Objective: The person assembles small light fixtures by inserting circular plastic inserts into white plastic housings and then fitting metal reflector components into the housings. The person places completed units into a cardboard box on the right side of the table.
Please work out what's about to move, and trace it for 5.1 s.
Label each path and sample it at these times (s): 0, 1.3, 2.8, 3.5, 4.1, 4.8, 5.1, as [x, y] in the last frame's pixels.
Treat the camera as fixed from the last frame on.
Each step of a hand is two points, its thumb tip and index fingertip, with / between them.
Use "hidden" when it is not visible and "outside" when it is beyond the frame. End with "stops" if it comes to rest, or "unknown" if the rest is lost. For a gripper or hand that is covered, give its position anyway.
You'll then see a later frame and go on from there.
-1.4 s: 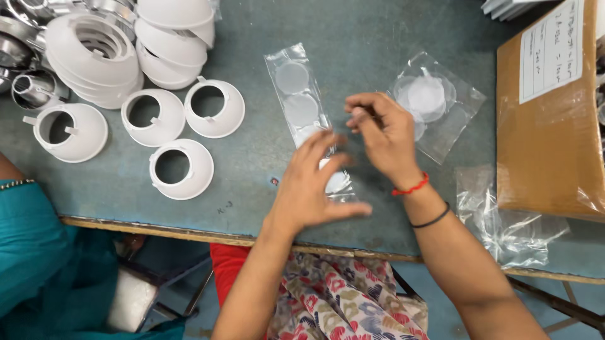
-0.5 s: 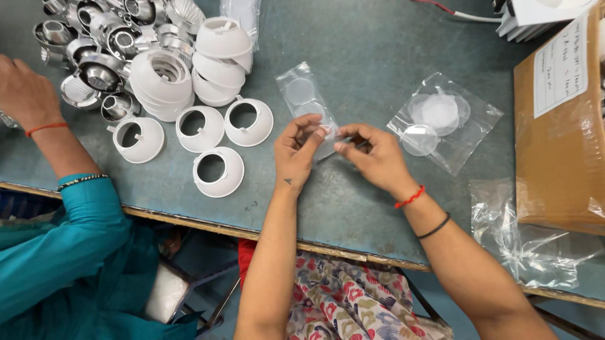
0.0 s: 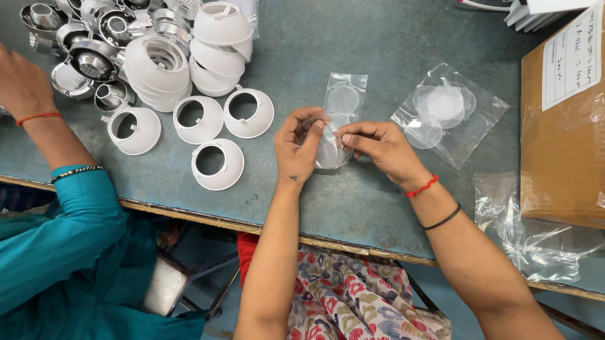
clear plastic sleeve: [338, 121] [344, 107] [328, 138] [335, 148] [329, 138] [331, 146] [327, 150]
set of frosted plastic discs: [338, 121] [344, 107] [328, 136] [333, 150] [328, 138] [323, 147] [321, 150]
left hand: [319, 123]/[319, 111] [326, 157]/[318, 149] [282, 142]/[284, 145] [330, 133]/[326, 130] [309, 139]/[313, 131] [306, 135]/[303, 108] [305, 137]/[305, 105]
right hand: [346, 138]/[337, 134] [334, 159]/[329, 156] [341, 167]/[343, 159] [342, 132]/[343, 135] [358, 133]/[353, 132] [356, 133]/[349, 103] [354, 127]/[349, 113]

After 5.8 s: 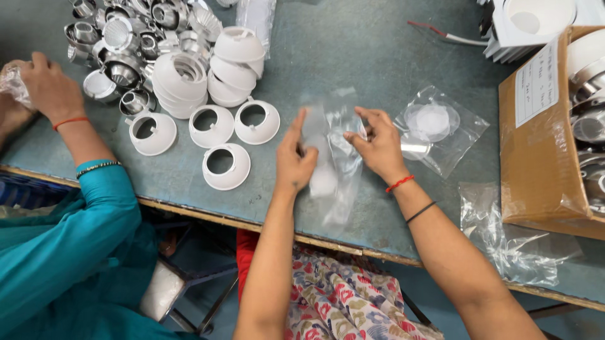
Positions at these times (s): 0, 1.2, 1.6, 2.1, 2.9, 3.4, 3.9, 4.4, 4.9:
clear plastic sleeve: [334, 156] [331, 140] [331, 128] [340, 144] [344, 167] [349, 177] [345, 180] [344, 194] [334, 215]
set of frosted plastic discs: [320, 156] [329, 140] [326, 137] [330, 148] [334, 160] [341, 169] [338, 174] [332, 194] [321, 195]
left hand: [311, 148]/[303, 107] [319, 186]/[319, 172] [312, 176]/[312, 169] [308, 186]/[307, 180] [317, 223]/[318, 219] [319, 237]/[313, 231] [318, 252]/[304, 242] [324, 253]/[324, 248] [316, 260]/[313, 259]
right hand: [345, 134]/[355, 108] [341, 164]/[331, 162] [351, 164]/[345, 167] [375, 186]/[370, 190] [367, 229]/[361, 226] [357, 225]/[358, 216] [340, 235]/[323, 204] [331, 258]/[321, 227] [343, 202]/[340, 200]

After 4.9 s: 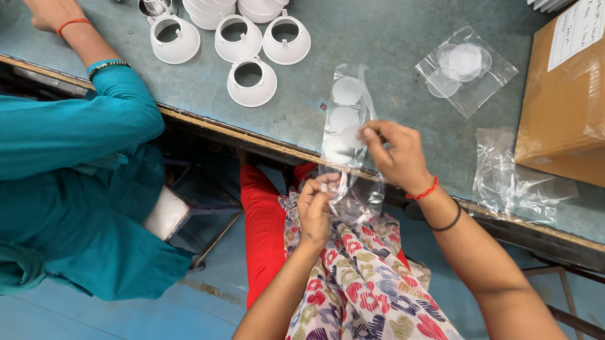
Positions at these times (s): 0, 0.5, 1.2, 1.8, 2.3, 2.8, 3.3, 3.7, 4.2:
clear plastic sleeve: [353, 146] [351, 153] [353, 172] [348, 186] [356, 187] [346, 190] [346, 203] [335, 183] [362, 190]
set of frosted plastic discs: [345, 123] [341, 133] [341, 132] [332, 146] [345, 131] [326, 143] [341, 153] [456, 60] [465, 63]
left hand: [328, 191]/[325, 189] [333, 184]/[327, 187] [324, 186]/[313, 176] [329, 178]/[323, 180] [335, 183]/[330, 188] [327, 172]/[325, 175] [327, 185]/[320, 191] [306, 179]/[301, 187] [327, 180]/[322, 176]
right hand: [367, 131]/[363, 130] [339, 179]/[338, 163] [359, 133]/[358, 124] [340, 182]/[341, 164] [365, 124]/[364, 117] [333, 149]/[332, 133] [339, 158]/[331, 152] [441, 70]/[471, 42] [372, 198]/[367, 182]

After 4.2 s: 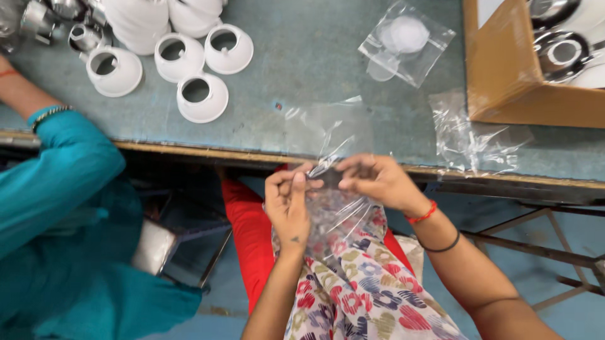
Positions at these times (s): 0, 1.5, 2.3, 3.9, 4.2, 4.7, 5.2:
clear plastic sleeve: [336, 179] [332, 194] [214, 159] outside hidden hidden hidden
crumpled empty plastic bags: [473, 140] [443, 151] [200, 148] outside hidden hidden hidden
left hand: [298, 177]/[293, 174] [317, 197]/[315, 189] [198, 169]/[174, 158] outside [6, 52]/outside [374, 210]/[378, 196] [359, 227]/[363, 224]
right hand: [347, 185]/[339, 171] [440, 182]/[426, 168] [354, 125]/[352, 118] [339, 103]/[344, 105] [344, 104]/[349, 107] [353, 113]/[359, 114] [350, 131]/[354, 131]

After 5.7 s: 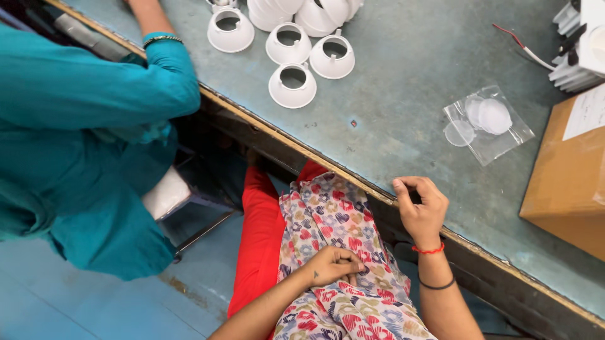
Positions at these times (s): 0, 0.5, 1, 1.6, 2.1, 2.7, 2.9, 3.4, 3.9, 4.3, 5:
white plastic housing: [292, 85] [292, 85] [319, 90] [348, 106] [344, 108] [344, 108] [344, 108] [339, 111] [395, 144] [395, 150] [405, 156]
white plastic housing: [332, 57] [332, 57] [354, 72] [386, 88] stops
white plastic housing: [288, 44] [288, 44] [309, 49] [346, 63] stops
frosted plastic disc: [459, 133] [459, 133] [459, 133] [459, 133] [459, 133] [459, 133] [459, 133] [464, 141] [444, 143] [455, 125] [423, 142]
left hand: [360, 267]/[363, 271] [356, 260]/[360, 265] [362, 257]/[366, 261] [357, 258]/[362, 262] [355, 261]/[357, 266] [347, 264]/[345, 272] [346, 239]/[346, 235] [350, 127]/[333, 114] [404, 160]/[392, 113] [401, 175]/[391, 122] [409, 183]/[402, 130]
right hand: [398, 180]/[401, 180] [303, 92]/[313, 52] [316, 80]/[315, 50] [345, 90]/[360, 53] [483, 119]/[495, 110] [458, 136]/[475, 123] [450, 144]/[461, 124] [449, 140]/[455, 133] [435, 145]/[439, 121] [448, 139]/[446, 128] [437, 149]/[427, 140]

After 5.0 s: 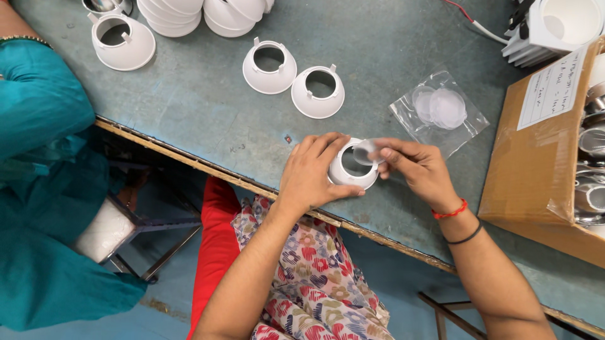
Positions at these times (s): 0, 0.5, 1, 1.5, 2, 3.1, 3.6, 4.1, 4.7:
white plastic housing: [354, 165] [354, 166] [355, 165] [353, 166] [352, 166] [362, 157] stops
white plastic housing: [318, 92] [318, 92] [318, 92] [318, 92] [318, 92] [322, 91] [302, 122] [292, 152] [350, 170]
frosted plastic disc: [367, 152] [357, 162] [357, 162] [356, 162] [356, 162] [368, 152] stops
frosted plastic disc: hidden hidden hidden hidden hidden [448, 106] [457, 92] [351, 200] [387, 134]
left hand: [360, 194]/[346, 137] [361, 197]/[347, 139] [362, 197]/[348, 139] [361, 196]/[347, 139] [360, 196]/[348, 139] [339, 115]/[328, 88] [319, 125]/[294, 126] [309, 165]/[284, 149] [362, 197]/[340, 140]
right hand: [387, 152]/[377, 142] [379, 158]/[379, 150] [377, 161]/[376, 148] [358, 158]/[371, 150] [377, 168]/[381, 155] [433, 108]/[449, 97] [464, 94]/[465, 88] [366, 187]/[358, 183] [401, 144]/[402, 132]

